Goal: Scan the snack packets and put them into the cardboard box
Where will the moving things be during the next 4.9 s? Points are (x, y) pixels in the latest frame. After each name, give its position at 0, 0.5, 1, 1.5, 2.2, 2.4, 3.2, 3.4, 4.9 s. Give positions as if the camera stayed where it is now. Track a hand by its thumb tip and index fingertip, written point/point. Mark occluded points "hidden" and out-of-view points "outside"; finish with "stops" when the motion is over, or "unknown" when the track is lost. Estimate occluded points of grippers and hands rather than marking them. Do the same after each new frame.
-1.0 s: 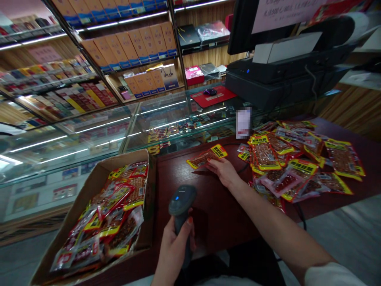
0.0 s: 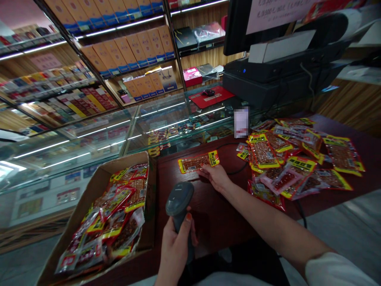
dark gray barcode scanner: (180, 209) (173, 216) (176, 212) (175, 213) (176, 213) (176, 213) (179, 205) (179, 206) (174, 209)
yellow-edged red snack packet: (198, 163) (122, 177) (118, 192) (118, 192) (118, 192) (118, 192) (118, 192) (118, 192) hidden
yellow-edged red snack packet: (261, 152) (261, 152) (259, 146) (215, 156) (199, 162) (197, 162) (196, 161) (196, 162) (111, 194)
yellow-edged red snack packet: hidden hidden hidden (258, 159) (258, 159) (258, 159) (258, 159) (258, 159) (262, 148)
left hand: (191, 213)/(189, 211) (182, 216)/(183, 212) (183, 216)/(184, 212) (183, 217)/(185, 215) (183, 216)/(184, 213) (184, 216)/(185, 213) (188, 208)/(187, 206) (187, 208)/(188, 207) (181, 213)/(182, 210)
right hand: (200, 164)/(203, 162) (130, 168)/(136, 162) (258, 150)/(269, 140) (221, 157)/(217, 150) (200, 161)/(202, 160) (200, 163)/(204, 161) (198, 163)/(202, 161) (199, 163)/(203, 161) (263, 153)/(268, 146)

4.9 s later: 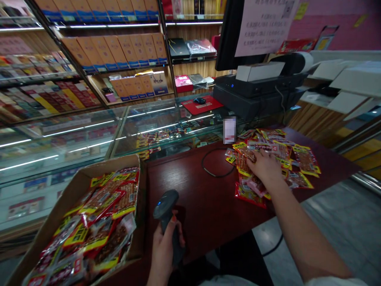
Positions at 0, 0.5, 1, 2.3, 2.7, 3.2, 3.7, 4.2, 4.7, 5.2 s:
dark gray barcode scanner: (167, 214) (166, 216) (166, 216) (181, 224) (179, 224) (168, 224) (169, 222) (170, 222) (171, 220) (167, 221)
yellow-edged red snack packet: (247, 154) (238, 161) (193, 180) (204, 189) (205, 189) (127, 202) (105, 225) stops
clear packet of dark red snack: hidden hidden (235, 158) (235, 158) (235, 158) (235, 158) (227, 158) (190, 181) stops
left hand: (175, 217)/(174, 214) (175, 218)/(175, 216) (175, 218)/(175, 216) (191, 235)/(187, 244) (189, 234)/(184, 246) (174, 226)/(176, 225) (175, 225)/(177, 225) (175, 225)/(177, 223) (179, 226)/(177, 225) (177, 227)/(176, 228)
right hand: (248, 159)/(252, 152) (253, 168)/(248, 165) (198, 172)/(198, 170) (197, 185)/(189, 173) (197, 185)/(189, 173) (120, 184)/(121, 167) (229, 159)/(227, 154) (188, 181)/(182, 179) (192, 183)/(187, 181) (194, 181)/(187, 180)

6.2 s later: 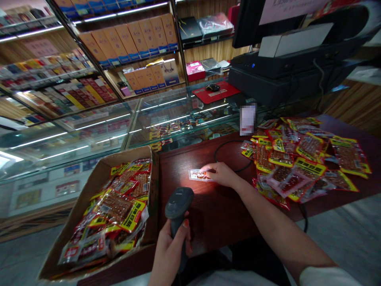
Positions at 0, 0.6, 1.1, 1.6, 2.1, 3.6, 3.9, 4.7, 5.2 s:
dark gray barcode scanner: (179, 211) (173, 214) (176, 210) (176, 211) (179, 210) (189, 213) (190, 212) (179, 214) (180, 210)
clear packet of dark red snack: (203, 175) (103, 203) (96, 239) stops
yellow-edged red snack packet: (312, 147) (312, 147) (308, 142) (238, 151) (208, 166) (207, 171) (206, 172) (133, 175) (124, 184)
left hand: (188, 218)/(187, 215) (182, 215)/(185, 215) (183, 215)/(184, 209) (183, 215)/(184, 209) (186, 216)/(187, 211) (201, 225)/(196, 233) (200, 224)/(197, 227) (186, 216)/(188, 212) (187, 215)/(188, 212)
right hand: (206, 174)/(200, 173) (116, 191)/(112, 177) (284, 149)/(287, 137) (241, 156)/(234, 150) (210, 167)/(207, 161) (214, 172)/(205, 163) (215, 173)/(205, 164) (135, 181)/(133, 162) (262, 147)/(263, 133)

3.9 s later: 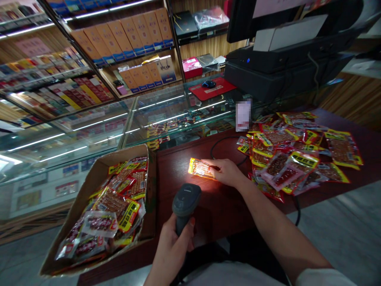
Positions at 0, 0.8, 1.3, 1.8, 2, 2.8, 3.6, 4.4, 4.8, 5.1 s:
dark gray barcode scanner: (186, 207) (176, 210) (177, 206) (177, 205) (177, 205) (176, 210) (177, 209) (185, 219) (176, 219) (174, 218)
yellow-edged red snack packet: (203, 169) (129, 174) (122, 183) (122, 183) (122, 183) (122, 183) (122, 183) (122, 183) (122, 183) hidden
yellow-edged red snack packet: (262, 149) (262, 149) (262, 149) (257, 150) (245, 156) (211, 161) (208, 173) (206, 176) (198, 169) (125, 177)
left hand: (196, 219)/(193, 222) (182, 212)/(185, 208) (183, 210)/(185, 208) (183, 210)/(186, 208) (184, 210)/(186, 208) (183, 213)/(185, 209) (184, 213)/(186, 208) (194, 232)/(193, 230) (184, 224)/(186, 218) (182, 222)/(183, 216)
right hand: (211, 169)/(202, 161) (130, 179)/(128, 160) (256, 143)/(258, 129) (257, 156)/(258, 144) (251, 163)/(247, 161) (217, 164)/(217, 160) (212, 175)/(211, 165) (212, 178)/(206, 172) (199, 170)/(196, 163) (140, 173)/(139, 163)

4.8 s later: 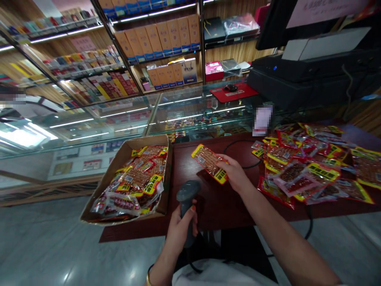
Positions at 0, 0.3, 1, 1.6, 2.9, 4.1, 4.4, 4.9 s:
dark gray barcode scanner: (188, 200) (186, 198) (187, 197) (187, 196) (196, 196) (187, 195) (186, 198) (188, 194)
yellow-edged red snack packet: (211, 163) (149, 157) (153, 152) (153, 152) (153, 152) (153, 152) hidden hidden
yellow-edged red snack packet: hidden hidden (270, 155) (211, 165) (209, 169) (190, 157) (147, 161) (143, 152)
left hand: (195, 204)/(196, 202) (194, 202)/(193, 200) (193, 201)/(193, 200) (193, 201)/(194, 201) (205, 207)/(203, 210) (195, 200)/(195, 199) (193, 200)/(193, 198) (196, 198)/(195, 197)
right hand: (214, 162)/(211, 156) (165, 154)/(164, 146) (272, 158)/(267, 150) (219, 167)/(217, 160) (218, 170)/(215, 158) (205, 156)/(198, 150) (163, 152)/(161, 142) (264, 164)/(272, 152)

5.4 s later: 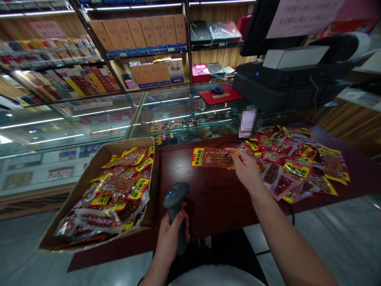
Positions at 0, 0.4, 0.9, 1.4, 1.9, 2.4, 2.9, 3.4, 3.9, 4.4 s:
dark gray barcode scanner: (176, 204) (176, 204) (176, 205) (177, 204) (188, 202) (189, 203) (177, 207) (174, 203) stops
yellow-edged red snack packet: (213, 158) (205, 166) (200, 182) (196, 180) (196, 172) (197, 173) (189, 162) (110, 168) stops
yellow-edged red snack packet: hidden hidden hidden (251, 158) (251, 158) (251, 158) (251, 158) (251, 158) (247, 152) (206, 165)
left hand: (184, 210)/(184, 208) (185, 209)/(185, 207) (185, 209)/(184, 205) (184, 209)/(183, 206) (199, 214)/(194, 221) (198, 216)/(195, 218) (185, 210)/(186, 208) stops
right hand: (231, 154)/(225, 151) (216, 169)/(209, 164) (209, 180)/(204, 165) (205, 185)/(203, 175) (208, 176)/(202, 166) (210, 177)/(201, 167) (201, 168)/(197, 157) (190, 158)/(184, 149) (246, 159)/(241, 153) (213, 163)/(210, 161)

